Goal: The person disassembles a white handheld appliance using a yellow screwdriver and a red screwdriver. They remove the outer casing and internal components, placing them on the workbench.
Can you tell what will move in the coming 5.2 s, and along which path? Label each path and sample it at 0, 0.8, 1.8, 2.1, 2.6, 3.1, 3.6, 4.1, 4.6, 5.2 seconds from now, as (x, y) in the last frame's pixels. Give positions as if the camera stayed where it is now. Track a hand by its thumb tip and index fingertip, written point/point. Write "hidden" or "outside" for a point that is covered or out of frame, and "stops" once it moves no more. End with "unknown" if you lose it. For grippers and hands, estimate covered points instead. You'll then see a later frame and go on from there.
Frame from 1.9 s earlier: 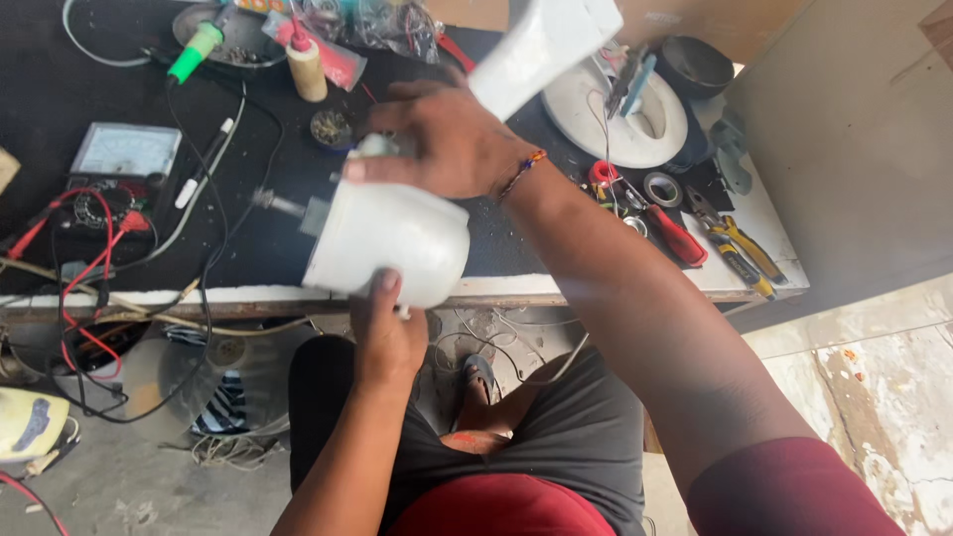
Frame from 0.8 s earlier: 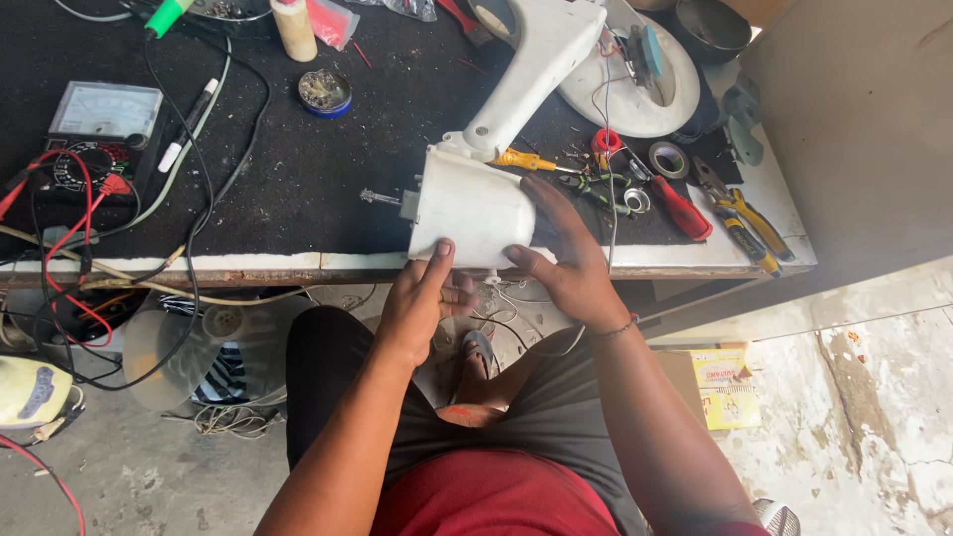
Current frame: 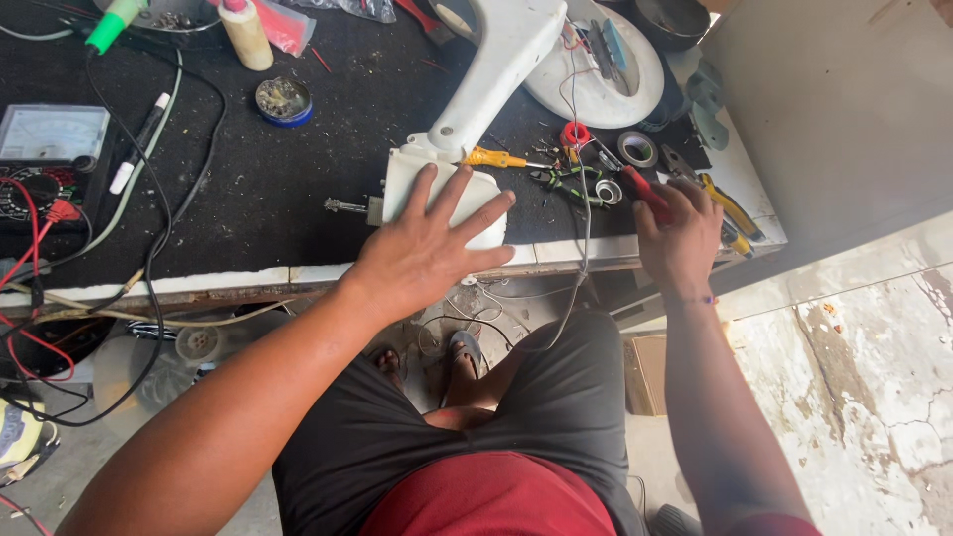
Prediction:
white fan motor housing with neck: (444, 201) (408, 167) (508, 110) (510, 108) (504, 171) (505, 178) (507, 178) (513, 181) (537, 202) (537, 201)
yellow screwdriver: (499, 158) (472, 140) (704, 225) (732, 247) (682, 312) (624, 335) (564, 316) (576, 307) (598, 310) (601, 317)
small white plastic knob: (469, 280) (428, 234) (557, 169) (557, 171) (540, 235) (542, 238) (542, 239) (553, 240) hidden hidden
left hand: (457, 256)/(509, 251) (429, 229)/(456, 212) (565, 174)/(592, 148) (567, 175)/(590, 151) (547, 226)/(569, 220) (541, 232)/(567, 227) (535, 236)/(570, 227) (543, 229)/(569, 234) (576, 254)/(566, 251) (576, 249)/(562, 243)
right hand: (642, 206)/(649, 187) (502, 166)/(490, 139) (714, 220)/(719, 204) (747, 246)/(753, 228) (663, 315)/(672, 296) (601, 340)/(609, 329) (526, 333)/(536, 317) (563, 339)/(546, 321) (606, 327)/(591, 295) (592, 322)/(596, 299)

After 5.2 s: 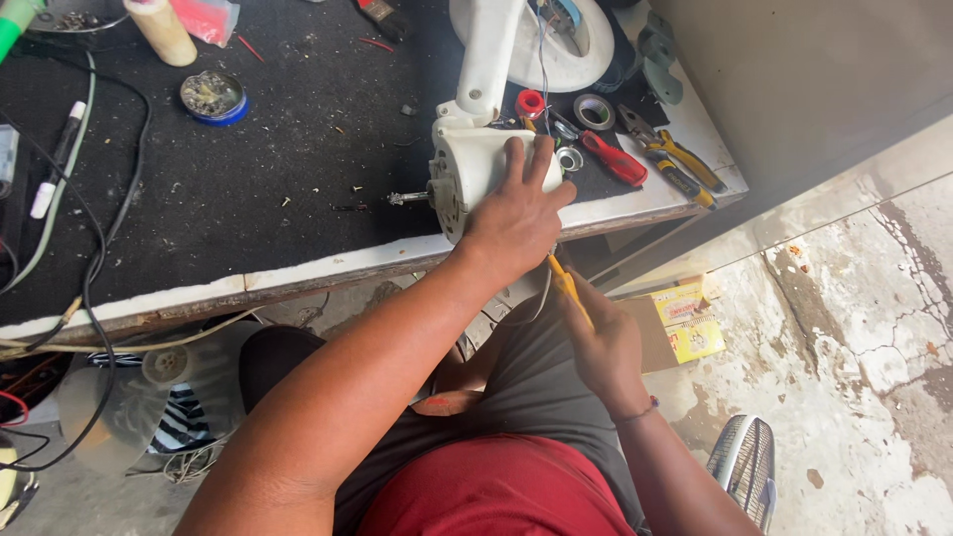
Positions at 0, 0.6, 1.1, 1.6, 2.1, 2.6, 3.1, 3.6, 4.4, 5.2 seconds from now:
white fan motor housing with neck: (494, 176) (496, 175) (494, 175) (495, 173) (495, 173) (497, 176) (498, 174) (493, 169) (496, 179) (371, 170)
yellow screwdriver: (567, 287) (569, 280) (566, 284) (560, 285) (576, 297) (617, 296) (627, 215) (660, 106) (575, 139) (477, 159)
small white plastic knob: hidden hidden hidden hidden hidden (578, 239) (585, 219) (586, 174) (588, 108) (588, 108)
left hand: (540, 221)/(525, 216) (543, 217)/(529, 213) (542, 220)/(527, 211) (544, 226)/(529, 212) (550, 235)/(533, 222) (576, 245)/(570, 235) (576, 224)/(575, 217) (554, 218)/(566, 175) (496, 240)/(447, 218) (383, 171)/(275, 162)
right hand: (563, 293)/(565, 269) (568, 284)/(559, 276) (555, 278)/(548, 276) (553, 290)/(550, 277) (571, 296)/(565, 284) (614, 323)/(605, 296) (575, 232)/(601, 221) (631, 125)/(650, 110) (553, 151)/(559, 150) (447, 179)/(465, 173)

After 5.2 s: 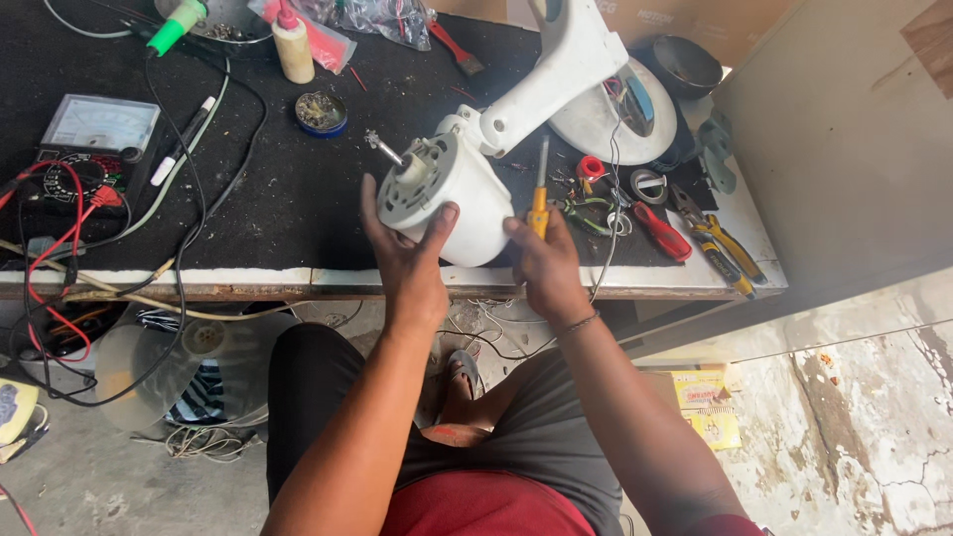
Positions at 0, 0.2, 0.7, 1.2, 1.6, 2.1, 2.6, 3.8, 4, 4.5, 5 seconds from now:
white fan motor housing with neck: (450, 201) (441, 190) (433, 188) (420, 189) (420, 189) (420, 189) (420, 189) (420, 189) (420, 189) (429, 192) (402, 196)
yellow screwdriver: (539, 208) (521, 204) (532, 219) (505, 280) (544, 341) (556, 308) (531, 324) (525, 291) (529, 196) (519, 184) (501, 191)
left hand: (463, 204)/(369, 179) (439, 178)/(362, 160) (406, 183)/(370, 193) (499, 255)/(517, 244) (319, 167)/(347, 152) (454, 281)/(511, 268) (469, 298)/(518, 262) (446, 271)/(456, 262) (401, 249)/(375, 242) (410, 220)/(381, 204) (400, 200)/(349, 157)
right hand: (509, 221)/(525, 218) (504, 212)/(505, 218) (536, 227)/(524, 218) (512, 302)/(497, 286) (547, 358)/(534, 337) (546, 327)/(551, 295) (523, 344)/(519, 310) (514, 313)/(501, 290) (489, 210)/(502, 201) (484, 199)/(493, 174) (499, 196)/(494, 167)

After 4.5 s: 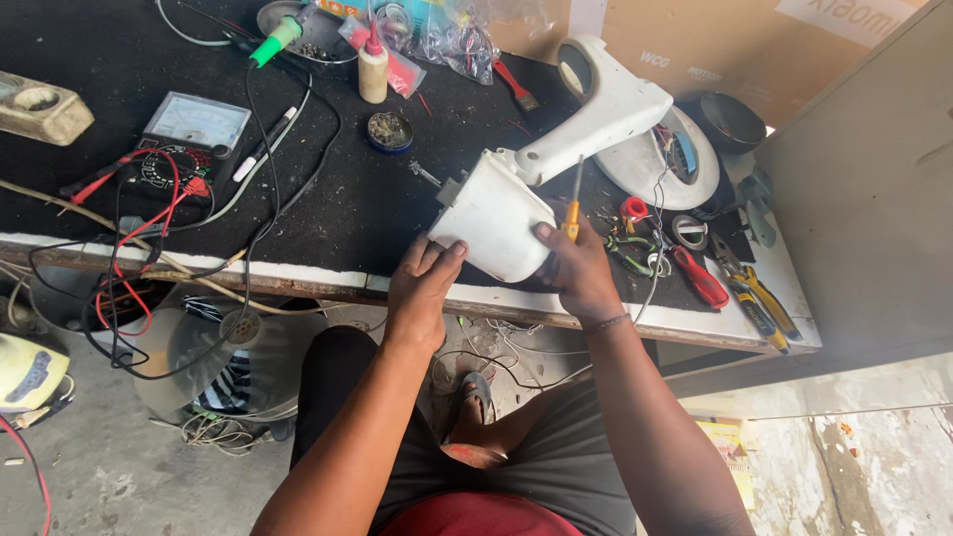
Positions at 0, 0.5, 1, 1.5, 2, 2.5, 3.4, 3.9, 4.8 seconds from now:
white fan motor housing with neck: (494, 216) (470, 217) (449, 214) (445, 213) (441, 210) (439, 209) (436, 206) (432, 201) (451, 213)
yellow screwdriver: (572, 217) (558, 222) (473, 217) (447, 213) (440, 209) (432, 195) (419, 179) (425, 176) (422, 162)
left hand: (469, 240)/(438, 222) (462, 221)/(416, 176) (445, 206)/(411, 179) (445, 210)/(411, 180) (451, 208)/(412, 185) (444, 203)/(412, 190) (423, 203)/(409, 188) (439, 194)/(412, 191) (435, 210)/(414, 194)
right hand: (538, 228)/(545, 206) (557, 227)/(553, 199) (502, 239)/(474, 213) (479, 250)/(457, 218) (473, 247)/(452, 214) (479, 224)/(437, 191) (469, 184)/(430, 183) (456, 205)/(436, 177) (465, 128)/(446, 147)

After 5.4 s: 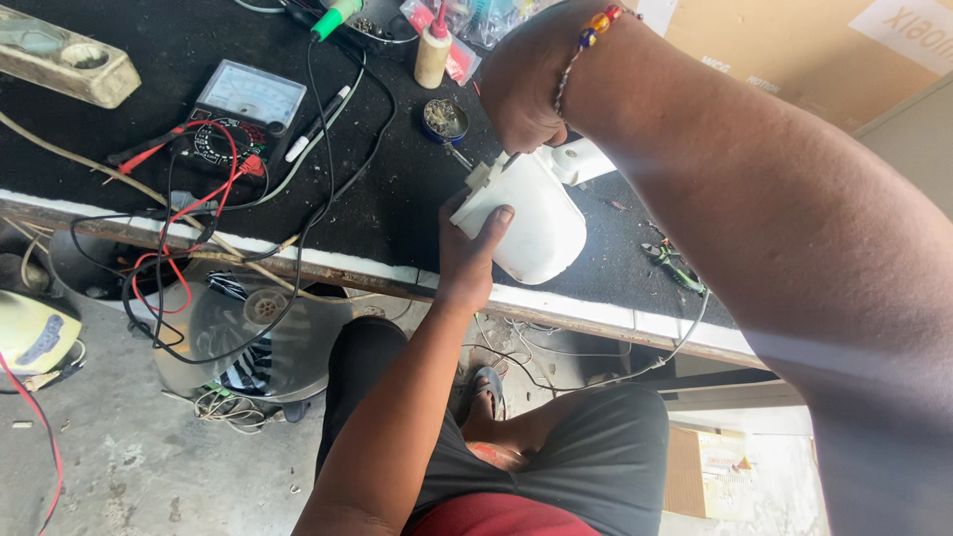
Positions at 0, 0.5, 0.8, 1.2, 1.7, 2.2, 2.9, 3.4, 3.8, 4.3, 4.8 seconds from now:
white fan motor housing with neck: (524, 217) (527, 221) (526, 214) (535, 217) (681, 274) (690, 265) (731, 300) (725, 307) stops
yellow screwdriver: (511, 159) (530, 166) (626, 159) (601, 263) (701, 340) (656, 345) (755, 380) (775, 381) (779, 378) (766, 364) (783, 357)
left hand: (503, 213)/(472, 192) (493, 210)/(472, 186) (481, 202)/(472, 186) (511, 212)/(476, 179) (621, 309)/(633, 201) (699, 309)/(718, 179) (726, 345)/(756, 255) (716, 351)/(775, 267) (714, 354)/(768, 263) stops
right hand: (521, 133)/(550, 134) (556, 124)/(597, 122) (572, 209)/(594, 137) (538, 286)/(597, 210) (640, 359)/(661, 297) (649, 338)/(648, 310) (746, 366)/(758, 332) (740, 372)/(748, 341) (782, 397)/(777, 367) (789, 410)/(775, 371) (873, 405)/(812, 394)

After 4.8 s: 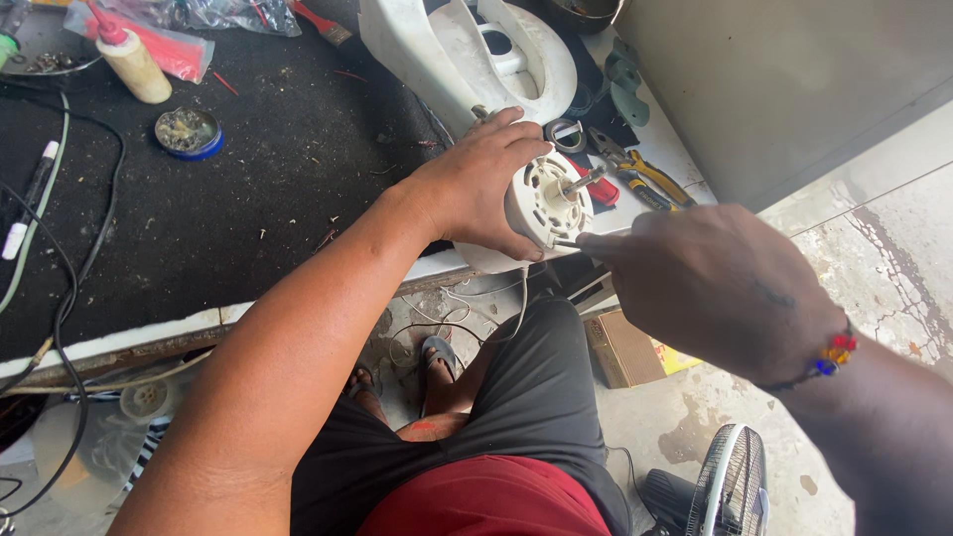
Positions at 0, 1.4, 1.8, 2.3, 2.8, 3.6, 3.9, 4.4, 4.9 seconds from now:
white fan motor housing with neck: (529, 210) (526, 207) (527, 205) (527, 206) (526, 213) (518, 212) (518, 208) (539, 204) (510, 219)
yellow screwdriver: (573, 244) (549, 276) (550, 269) (579, 263) (568, 254) (623, 191) (617, 278) (571, 268) (573, 264)
left hand: (533, 261)/(548, 149) (531, 258)/(544, 148) (532, 256)/(545, 147) (537, 255)/(551, 145) (500, 190)/(538, 133) (491, 180)/(533, 143) (498, 177)/(527, 125) (505, 178)/(530, 113) (450, 236)/(466, 207)
right hand: (653, 258)/(612, 268) (546, 287)/(547, 270) (547, 284)/(544, 272) (600, 294)/(587, 268) (595, 262)/(571, 248) (593, 232)/(601, 197) (553, 278)/(580, 242) (529, 258)/(584, 209) (484, 286)/(567, 180)

